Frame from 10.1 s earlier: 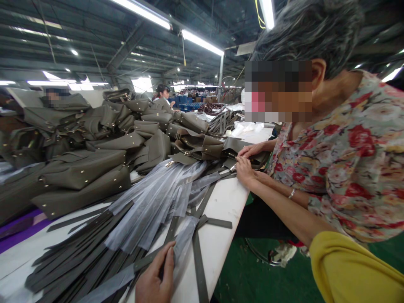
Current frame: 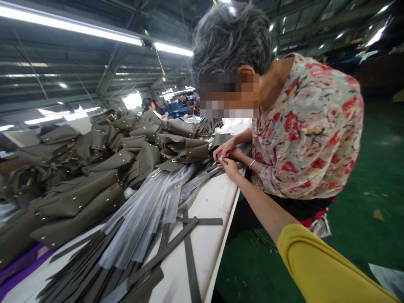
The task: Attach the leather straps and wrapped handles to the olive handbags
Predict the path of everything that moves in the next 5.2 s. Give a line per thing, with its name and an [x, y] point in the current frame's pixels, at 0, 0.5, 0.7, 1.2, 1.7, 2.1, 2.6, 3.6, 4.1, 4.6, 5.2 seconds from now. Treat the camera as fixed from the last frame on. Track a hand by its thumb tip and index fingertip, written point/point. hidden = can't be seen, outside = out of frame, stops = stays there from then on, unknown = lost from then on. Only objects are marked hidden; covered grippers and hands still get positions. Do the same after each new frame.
right hand: [218, 159]/[217, 158] [217, 159]/[217, 159] [217, 160]/[217, 159] [202, 189]/[197, 185] outside outside outside outside outside unknown

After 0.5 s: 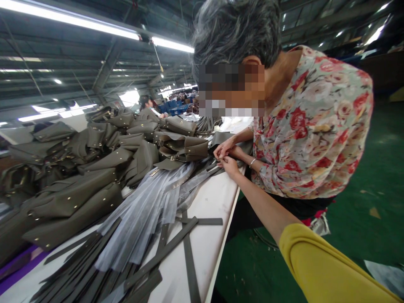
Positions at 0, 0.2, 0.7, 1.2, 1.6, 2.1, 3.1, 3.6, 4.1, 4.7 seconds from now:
right hand: [217, 158]/[217, 157] [216, 159]/[216, 158] [201, 189]/[197, 185] outside outside outside outside outside unknown

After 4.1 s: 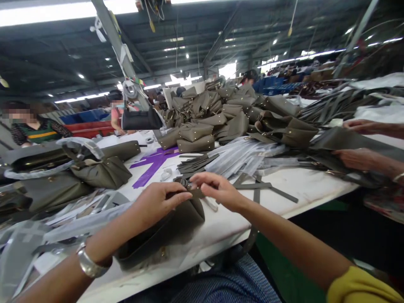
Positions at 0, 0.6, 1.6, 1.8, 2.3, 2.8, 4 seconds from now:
olive leather handbag: [165, 232] [160, 226] [157, 233] [155, 235] [163, 231] [169, 223] [168, 235]
olive handle strap in clear plastic sleeve: [145, 215] [118, 226] [102, 240] [99, 242] hidden hidden [132, 199]
left hand: [188, 193]/[185, 197] [172, 180]/[172, 185] [182, 193]/[172, 202] [183, 194]/[173, 202] [181, 196]/[177, 203] [175, 196]/[181, 194] [180, 208]/[181, 199]
right hand: [201, 183]/[192, 180] [181, 188]/[181, 180] [180, 202]/[183, 195] [180, 203]/[183, 196] [179, 204]/[180, 197] [182, 205]/[181, 196] [191, 203]/[194, 206]

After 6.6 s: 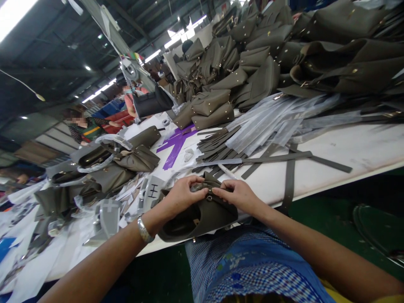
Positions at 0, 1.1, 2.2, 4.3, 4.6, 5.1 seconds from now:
olive handle strap in clear plastic sleeve: [196, 186] [172, 181] [156, 194] [173, 189] [166, 177] [144, 180]
white-handled hand tool: [228, 173] [225, 170] [221, 209] hidden hidden hidden
right hand: [214, 189]/[223, 199] [230, 174]/[235, 174] [210, 206]/[214, 211] [192, 153]/[202, 149] [202, 146]/[198, 135] [144, 180]/[162, 181]

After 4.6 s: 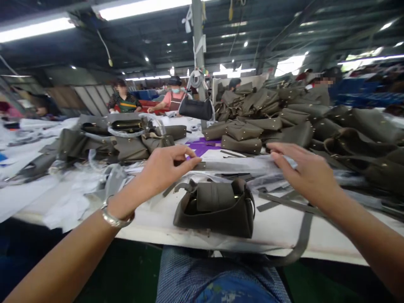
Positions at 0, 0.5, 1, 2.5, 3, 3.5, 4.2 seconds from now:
olive handle strap in clear plastic sleeve: [230, 167] [209, 161] [203, 179] [217, 175] [209, 175] [209, 178] [202, 179]
left hand: [201, 158]/[195, 162] [160, 180]/[159, 171] [158, 194]/[160, 186] [196, 179]/[195, 169] [194, 181]/[192, 171] [194, 182]/[193, 168] [189, 181]/[189, 168]
right hand: [271, 158]/[264, 149] [216, 161]/[220, 170] [207, 175]/[218, 185] [219, 201]/[214, 192] [218, 187]/[219, 187] [215, 182]/[217, 188] [206, 182]/[206, 191]

